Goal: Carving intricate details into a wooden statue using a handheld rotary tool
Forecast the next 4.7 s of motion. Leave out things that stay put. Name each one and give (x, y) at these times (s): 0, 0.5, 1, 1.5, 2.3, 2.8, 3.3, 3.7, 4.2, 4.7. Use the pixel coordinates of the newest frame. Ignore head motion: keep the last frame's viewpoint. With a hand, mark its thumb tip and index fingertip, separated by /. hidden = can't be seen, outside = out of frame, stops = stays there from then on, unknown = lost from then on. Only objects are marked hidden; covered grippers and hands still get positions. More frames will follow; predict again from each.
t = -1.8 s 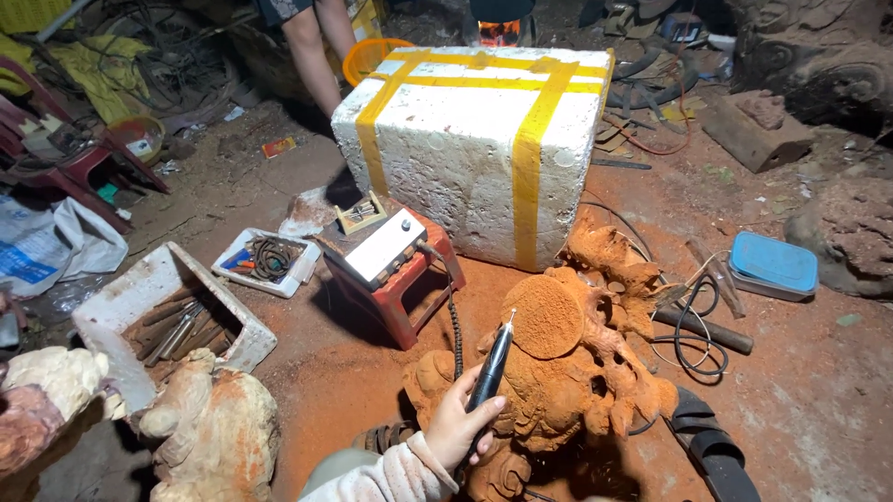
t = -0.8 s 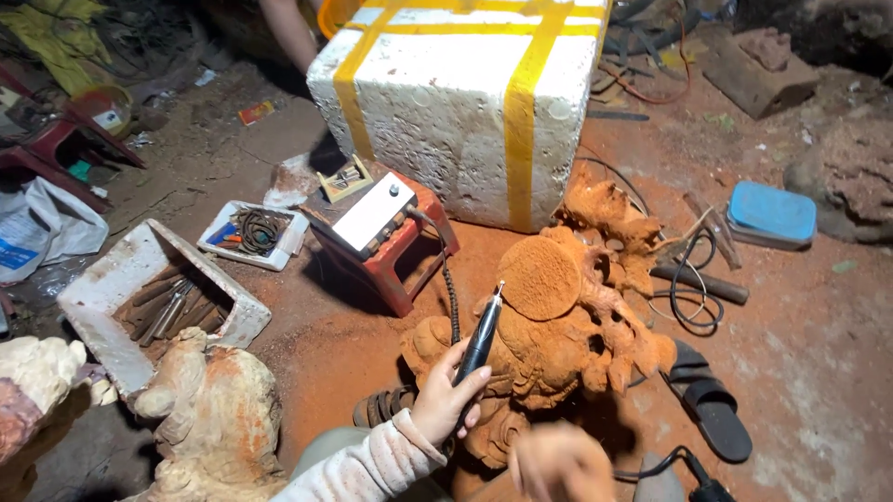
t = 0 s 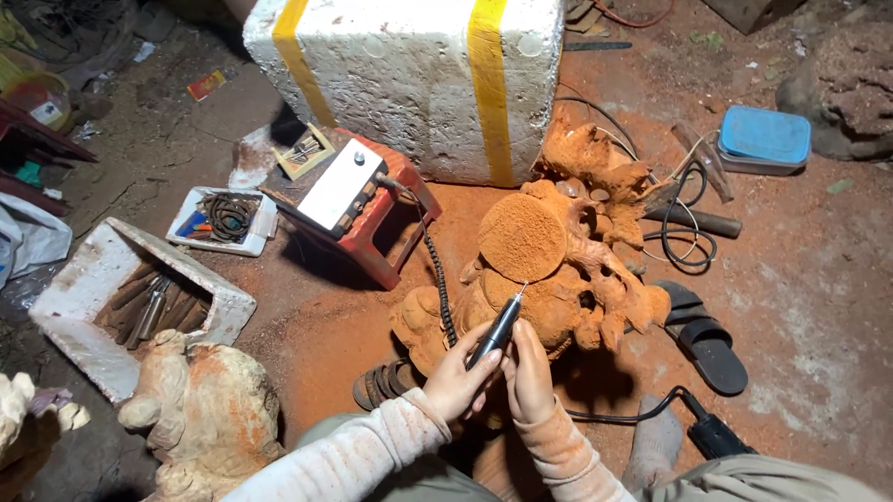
black pen-shaped rotary carving tool: (497, 332) (526, 323) (537, 305) (535, 300) (546, 303) (549, 305) stops
left hand: (496, 358)/(498, 323) (531, 346)/(530, 308) (538, 325)/(545, 289) (536, 317)/(542, 282) (548, 325)/(549, 287) stops
right hand: (520, 326)/(499, 331) (550, 309)/(535, 305) (566, 284)/(547, 287) (559, 280)/(544, 291) (566, 276)/(550, 289) (572, 272)/(553, 284) stops

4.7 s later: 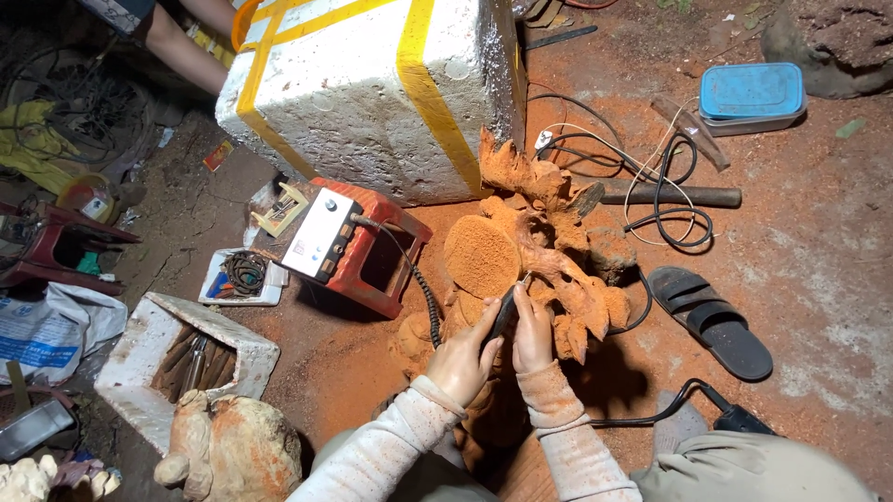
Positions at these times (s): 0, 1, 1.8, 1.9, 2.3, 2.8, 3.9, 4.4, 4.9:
black pen-shaped rotary carving tool: (502, 318) (500, 318) (500, 317) (502, 316) (500, 318) (500, 320) (481, 299) (490, 296) (501, 300)
left hand: (498, 342)/(500, 301) (491, 344)/(491, 301) (489, 344)/(492, 299) (491, 343)/(492, 300) (489, 344)/(490, 301) (492, 349)/(489, 303) (478, 314)/(491, 285) (497, 310)/(504, 283) (493, 305)/(505, 283)
right hand: (518, 282)/(503, 299) (520, 290)/(498, 298) (518, 290)/(496, 300) (521, 289)/(499, 298) (518, 291)/(499, 300) (515, 291)/(491, 302) (518, 281)/(495, 284) (523, 288)/(499, 287) (536, 289)/(509, 286)

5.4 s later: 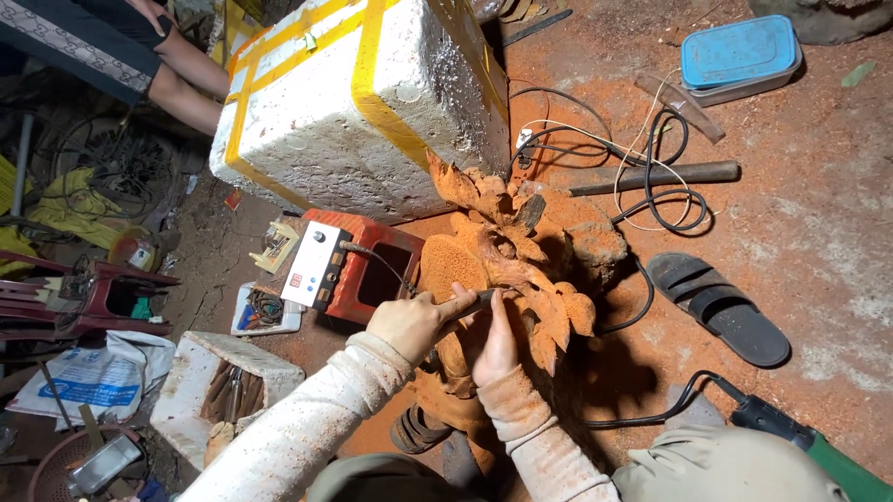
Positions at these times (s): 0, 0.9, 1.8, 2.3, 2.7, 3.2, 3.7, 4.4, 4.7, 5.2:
black pen-shaped rotary carving tool: (465, 307) (463, 308) (462, 314) (463, 316) (464, 314) (469, 313) (476, 324) (490, 325) (487, 326) (480, 325)
left hand: (454, 323)/(464, 287) (448, 329)/(462, 292) (450, 336)/(460, 296) (456, 340)/(461, 301) (458, 336)/(465, 297) (454, 331)/(466, 298) (463, 345)/(472, 308) (485, 349)/(489, 314) (477, 351)/(481, 316) (467, 354)/(470, 319)
right hand: (501, 287)/(478, 290) (494, 289)/(478, 289) (487, 288)/(478, 292) (489, 290)/(480, 297) (495, 289)/(482, 299) (501, 291)/(484, 298) (501, 302)/(486, 305) (509, 305)/(490, 311) (504, 305)/(487, 313) (499, 307)/(485, 316)

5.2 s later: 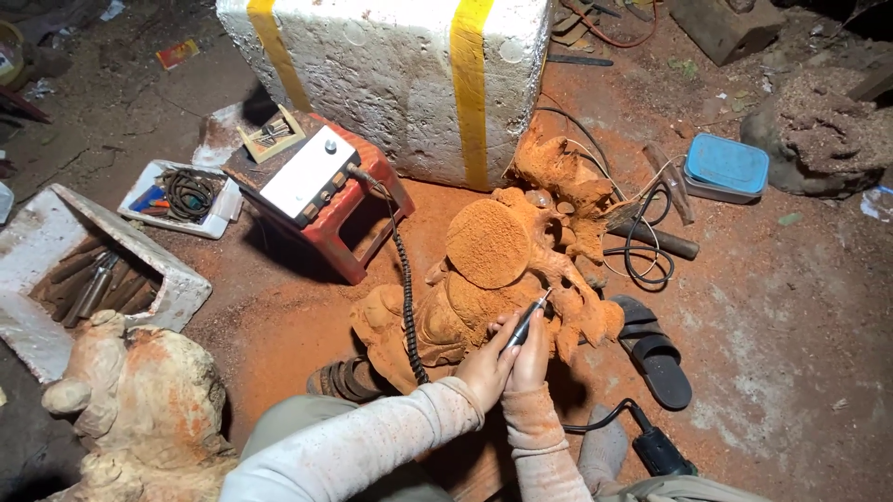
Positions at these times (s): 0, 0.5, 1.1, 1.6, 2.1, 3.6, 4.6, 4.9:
black pen-shaped rotary carving tool: (523, 325) (524, 325) (527, 325) (524, 327) (524, 328) (511, 312) (508, 319) (510, 320)
left hand: (516, 351)/(520, 316) (521, 349)/(525, 316) (520, 348)/(524, 314) (526, 347)/(527, 314) (526, 348)/(525, 314) (525, 320)/(524, 297) (516, 330)/(513, 305) (518, 329)/(516, 305)
right hand: (542, 313)/(520, 316) (542, 312)/(521, 315) (545, 313)/(522, 316) (544, 311)/(522, 317) (543, 311)/(521, 319) (525, 300)/(509, 301) (523, 306)/(514, 301) (529, 301)/(516, 298)

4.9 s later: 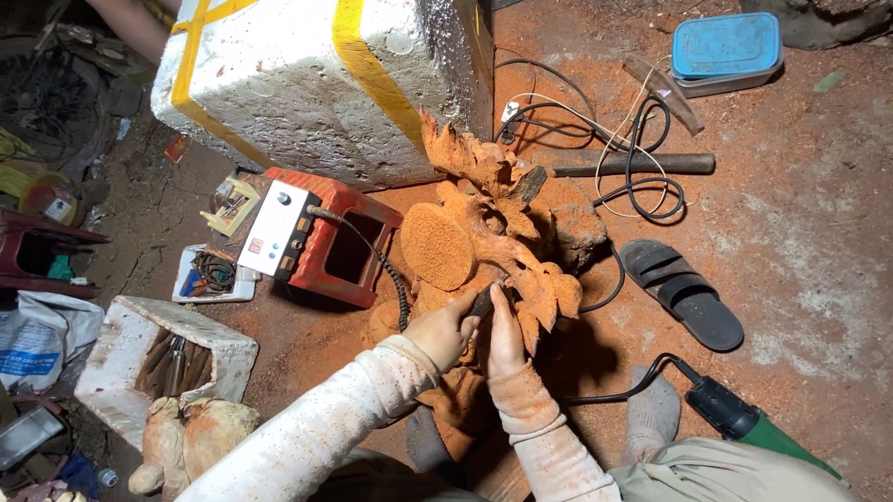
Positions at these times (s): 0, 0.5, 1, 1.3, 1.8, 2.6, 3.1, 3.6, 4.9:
black pen-shaped rotary carving tool: (479, 307) (477, 308) (479, 306) (480, 309) (477, 310) (481, 311) (476, 317) (469, 324) (464, 319)
left hand: (477, 318)/(478, 291) (476, 326)/(474, 294) (482, 324)/(477, 289) (485, 329)/(482, 292) (475, 331)/(472, 294) (480, 330)/(479, 293) (468, 339)/(471, 298) (462, 345)/(462, 304) (458, 349)/(451, 309)
right hand: (494, 282)/(493, 278) (479, 282)/(477, 275) (479, 280)/(475, 270) (481, 285)/(477, 279) (479, 283)/(468, 284) (491, 287)/(487, 285) (494, 297)/(471, 301) (486, 299)/(463, 308) (475, 293)/(446, 311)

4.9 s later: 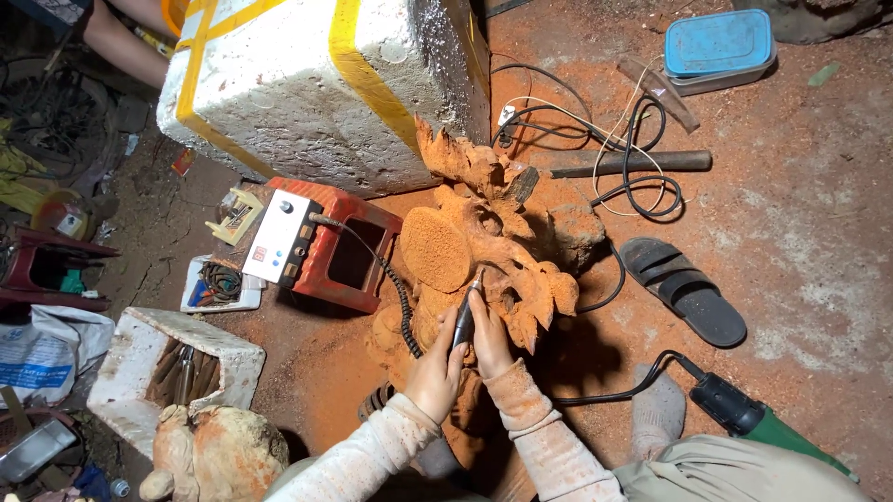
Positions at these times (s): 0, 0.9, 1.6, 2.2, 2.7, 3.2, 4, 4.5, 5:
black pen-shaped rotary carving tool: (465, 321) (465, 325) (463, 328) (460, 331) (433, 344) (348, 366) (426, 321) (464, 317) (465, 317)
left hand: (459, 350)/(453, 312) (459, 350)/(457, 311) (457, 349)/(457, 311) (458, 354)/(452, 320) (427, 382)/(420, 342) (344, 404)/(335, 364) (428, 346)/(424, 304) (464, 339)/(463, 299) (468, 338)/(462, 297)
right hand: (475, 294)/(448, 313) (480, 301)/(460, 315) (477, 301)/(461, 320) (472, 301)/(449, 315) (511, 293)/(488, 329) (506, 289)/(483, 325) (450, 281)/(433, 305) (480, 286)/(464, 303) (479, 284)/(461, 305)

